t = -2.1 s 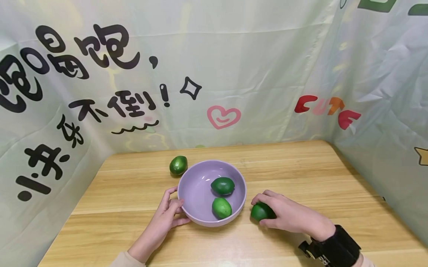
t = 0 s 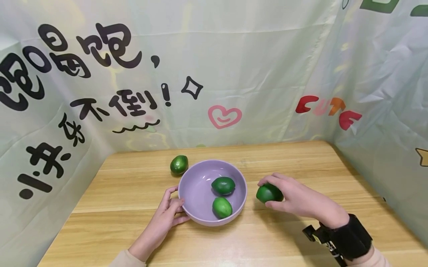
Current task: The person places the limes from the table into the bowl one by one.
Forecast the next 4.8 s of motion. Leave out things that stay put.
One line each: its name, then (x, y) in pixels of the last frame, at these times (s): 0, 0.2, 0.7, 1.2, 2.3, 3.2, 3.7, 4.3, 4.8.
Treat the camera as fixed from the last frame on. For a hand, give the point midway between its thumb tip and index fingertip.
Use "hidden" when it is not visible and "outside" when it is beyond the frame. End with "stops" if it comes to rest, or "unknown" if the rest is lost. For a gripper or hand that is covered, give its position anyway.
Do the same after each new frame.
dark green lime: (270, 194) (269, 192) (264, 187) (258, 184) (242, 181) (230, 183) (224, 185) (217, 189) (211, 192)
right hand: (265, 198) (264, 196) (261, 190) (255, 187) (239, 185) (227, 186) (222, 188) (214, 193) (208, 196)

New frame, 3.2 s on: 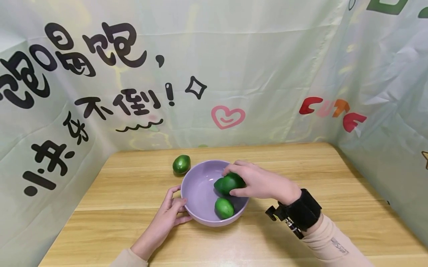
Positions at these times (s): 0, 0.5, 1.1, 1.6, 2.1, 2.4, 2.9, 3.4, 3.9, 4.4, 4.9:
dark green lime: (233, 183) (227, 185) (220, 189) (214, 192) (209, 195) (207, 196) (206, 197) (206, 197) (205, 199) stops
right hand: (230, 186) (225, 188) (216, 193) (211, 196) (206, 200) (205, 201) (204, 202) (204, 203) stops

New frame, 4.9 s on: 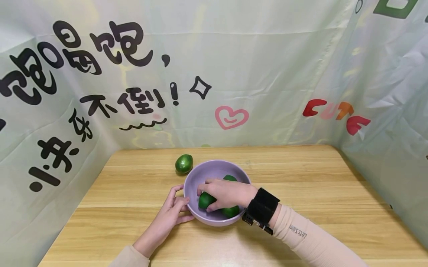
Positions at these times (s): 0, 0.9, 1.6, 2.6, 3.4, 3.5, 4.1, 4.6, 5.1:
right hand: (206, 205) (208, 202) (208, 193) (206, 177) (198, 167) (197, 166) (188, 163) (182, 165) (180, 167)

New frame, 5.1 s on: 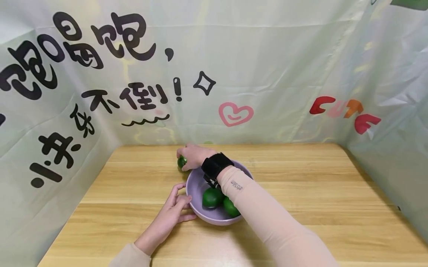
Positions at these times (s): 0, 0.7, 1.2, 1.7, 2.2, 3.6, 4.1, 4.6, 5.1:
glossy green lime: (185, 162) (186, 161) (185, 162) (185, 162) (186, 162) (190, 155) (195, 155) (198, 159) (202, 164)
right hand: (183, 165) (184, 164) (184, 165) (186, 165) (186, 165) (189, 158) (192, 159) (194, 163) (199, 168)

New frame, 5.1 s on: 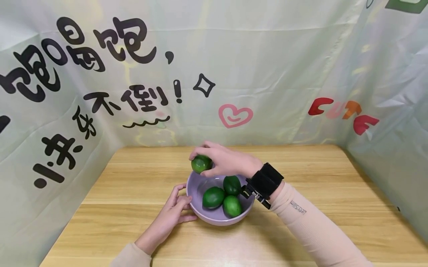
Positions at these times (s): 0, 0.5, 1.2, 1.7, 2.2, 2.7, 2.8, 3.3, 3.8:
glossy green lime: (202, 164) (207, 167) (212, 171) (214, 173) (215, 175) (214, 177) stops
right hand: (199, 169) (204, 171) (209, 176) (211, 178) (211, 180) stops

